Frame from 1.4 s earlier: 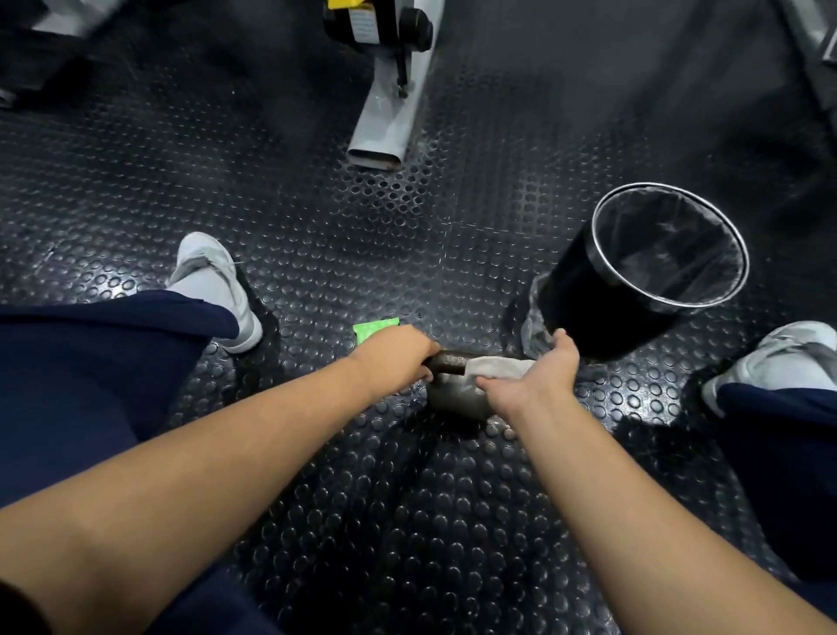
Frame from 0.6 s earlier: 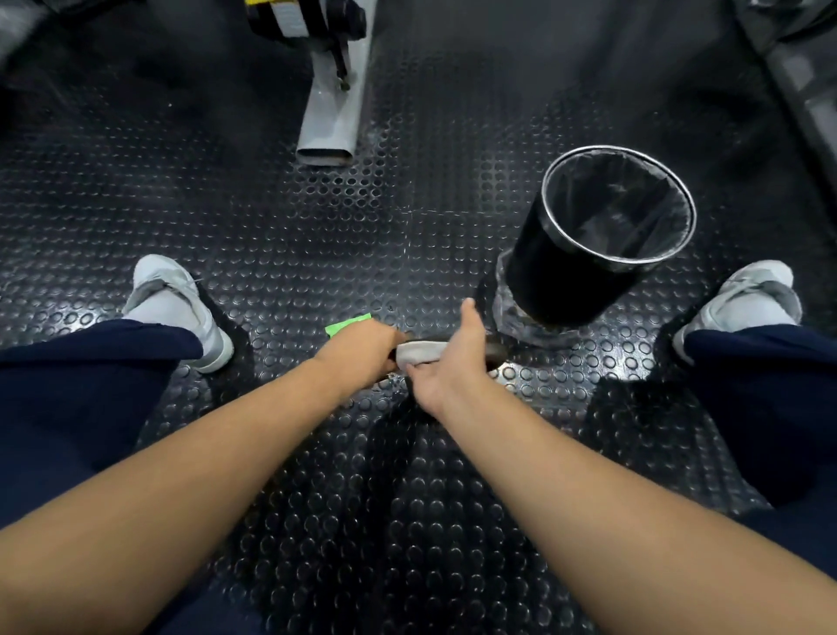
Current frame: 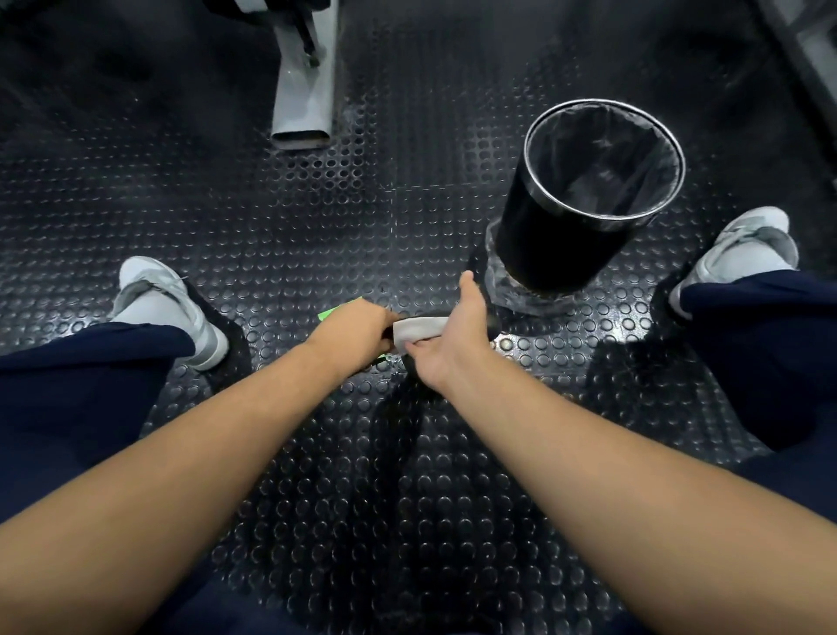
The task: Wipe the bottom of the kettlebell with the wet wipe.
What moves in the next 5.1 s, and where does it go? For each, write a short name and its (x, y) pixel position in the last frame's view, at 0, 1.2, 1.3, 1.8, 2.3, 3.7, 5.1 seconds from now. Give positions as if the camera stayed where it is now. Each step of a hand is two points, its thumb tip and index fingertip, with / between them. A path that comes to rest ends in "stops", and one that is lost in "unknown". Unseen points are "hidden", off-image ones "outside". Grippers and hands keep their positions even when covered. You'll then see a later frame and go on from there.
white wet wipe: (418, 330) (452, 326) (443, 326) (461, 330) (458, 336) (460, 337) (424, 327)
left hand: (386, 341)/(392, 333) (400, 342)/(395, 331) (397, 341)/(393, 331) (401, 341)/(395, 328) (401, 343)/(393, 324) (402, 346)/(395, 337) (395, 346)/(394, 336)
right hand: (460, 270)/(443, 299) (494, 261)/(471, 308) (477, 261)/(455, 302) (510, 278)/(461, 302) (523, 279)/(464, 299) (538, 285)/(468, 293) (476, 281)/(419, 302)

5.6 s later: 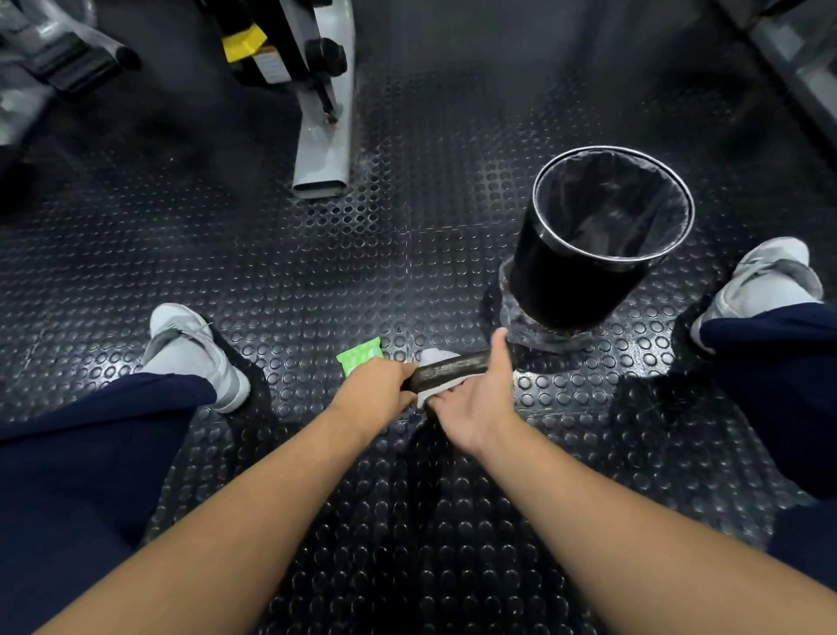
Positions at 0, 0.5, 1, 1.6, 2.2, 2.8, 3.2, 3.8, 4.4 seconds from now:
white wet wipe: (442, 377) (451, 386) (468, 384) (453, 401) (342, 288) (409, 367) (413, 390) (416, 407) (411, 408)
left hand: (412, 389)/(413, 376) (416, 390)/(414, 380) (417, 393)/(409, 388) (417, 406)/(417, 381) (330, 259)/(334, 289) (450, 343)/(400, 374) (395, 323)/(442, 370) (411, 319)/(452, 371) (437, 314)/(442, 368)
right hand: (496, 327)/(439, 347) (509, 328)/(456, 346) (522, 322)/(469, 340) (463, 393)/(455, 394) (418, 294)/(440, 300) (462, 385)/(466, 360) (448, 391)/(461, 359) (448, 392)/(461, 360) (444, 397)/(460, 361)

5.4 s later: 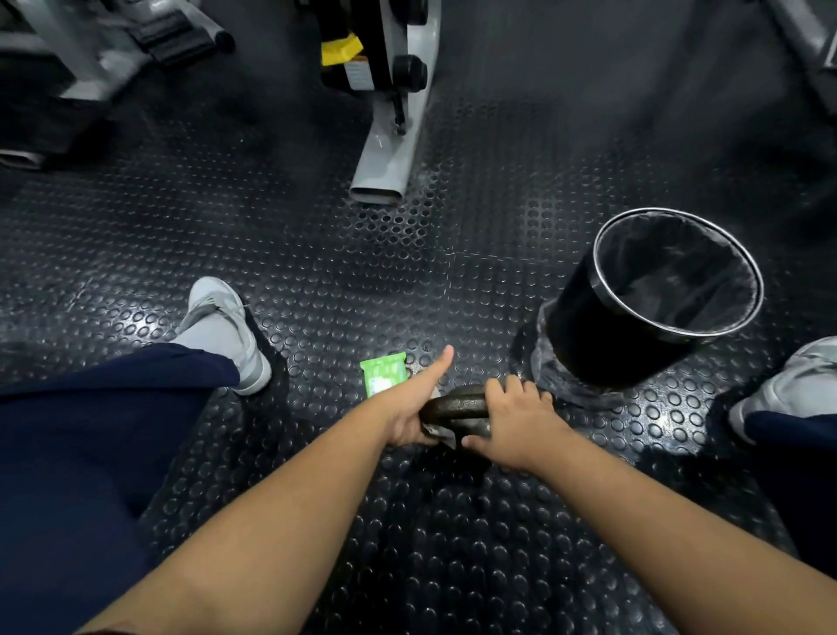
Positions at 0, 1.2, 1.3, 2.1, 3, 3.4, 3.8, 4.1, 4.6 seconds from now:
white wet wipe: (438, 432) (433, 407) (431, 412) (428, 412) (431, 394) (426, 410) (435, 430) (422, 398) (432, 402)
left hand: (461, 345)/(464, 409) (470, 341)/(469, 410) (465, 349)/(472, 411) (456, 346)/(465, 411) (464, 323)/(464, 394) (449, 347)/(457, 407) (474, 356)/(469, 411) (450, 334)/(437, 379) (456, 351)/(461, 399)
right hand: (462, 438)/(488, 394) (465, 440)/(488, 394) (465, 439)/(488, 394) (476, 438)/(491, 395) stops

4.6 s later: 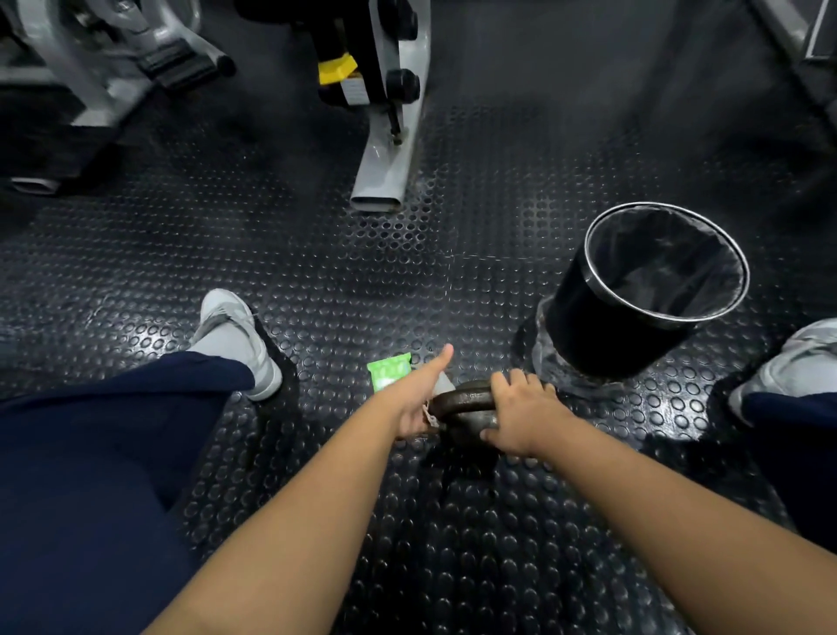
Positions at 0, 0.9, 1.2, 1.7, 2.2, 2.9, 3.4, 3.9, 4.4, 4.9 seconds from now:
white wet wipe: (437, 395) (434, 387) (440, 394) (425, 404) (440, 383) (440, 380) (435, 392) (442, 388) (448, 384) (455, 379)
left hand: (457, 346)/(465, 392) (464, 325)/(455, 359) (459, 348)/(470, 403) (517, 352)/(482, 393) (478, 334)/(456, 352) (475, 323)/(455, 343) (489, 345)/(464, 369) (498, 358)/(474, 414) (512, 347)/(474, 381) (501, 330)/(453, 360)
right hand: (480, 432)/(493, 388) (479, 433)/(493, 387) (480, 432)/(492, 387) (479, 429)/(491, 369) (480, 432)/(492, 385) stops

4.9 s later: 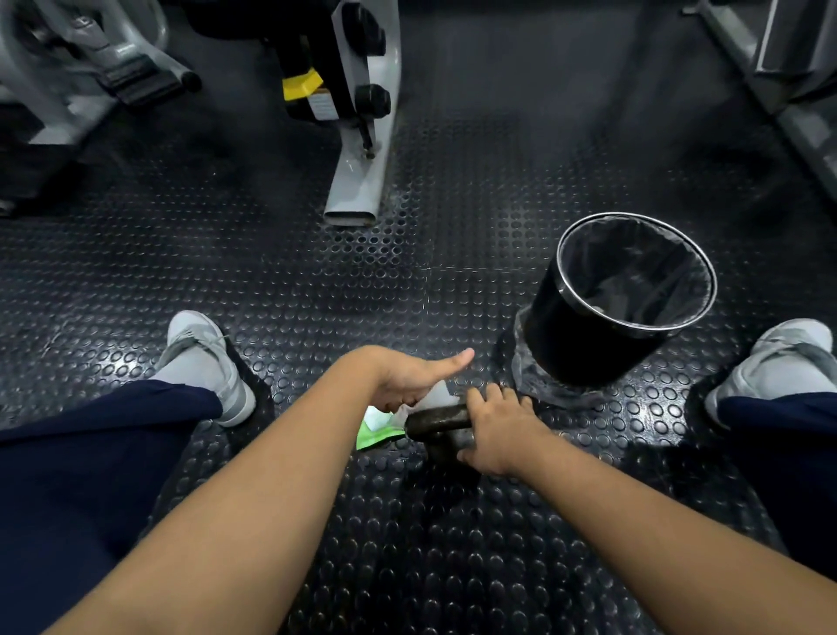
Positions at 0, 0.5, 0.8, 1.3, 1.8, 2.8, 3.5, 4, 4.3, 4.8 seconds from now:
white wet wipe: (432, 399) (414, 414) (399, 424) (425, 402) (412, 407) hidden hidden hidden (420, 404) (418, 405)
left hand: (475, 347)/(430, 378) (460, 358)/(436, 385) (488, 374)/(459, 436) (474, 349)/(436, 372) (446, 342)/(431, 365) (473, 372)/(457, 411) (468, 377)/(449, 427) (482, 376)/(452, 421) (480, 362)/(447, 405) (475, 372)/(463, 430)

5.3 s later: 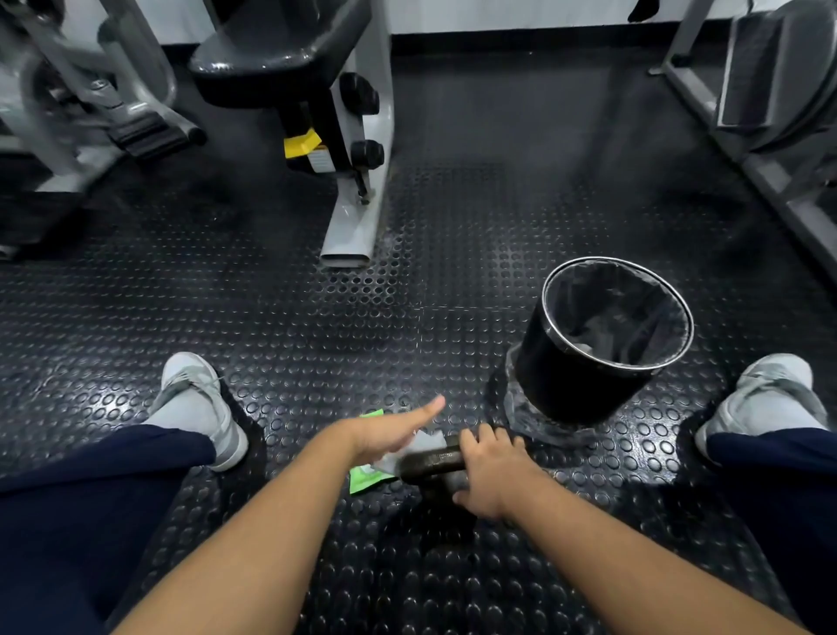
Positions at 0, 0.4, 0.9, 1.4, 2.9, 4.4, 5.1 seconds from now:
white wet wipe: (409, 449) (410, 452) (425, 448) (440, 443) (449, 463) (395, 480) (400, 487)
left hand: (446, 392)/(431, 408) (440, 401)/(440, 441) (471, 406)/(455, 461) (480, 406)/(453, 436) (454, 445)/(450, 449) (414, 454)/(429, 449) (415, 461)/(407, 457)
right hand: (455, 495)/(464, 441) (456, 496)/(464, 445) (454, 495)/(463, 432) (454, 495)/(463, 431) (464, 431)/(436, 441) (407, 493)/(403, 464) (419, 496)/(406, 463)

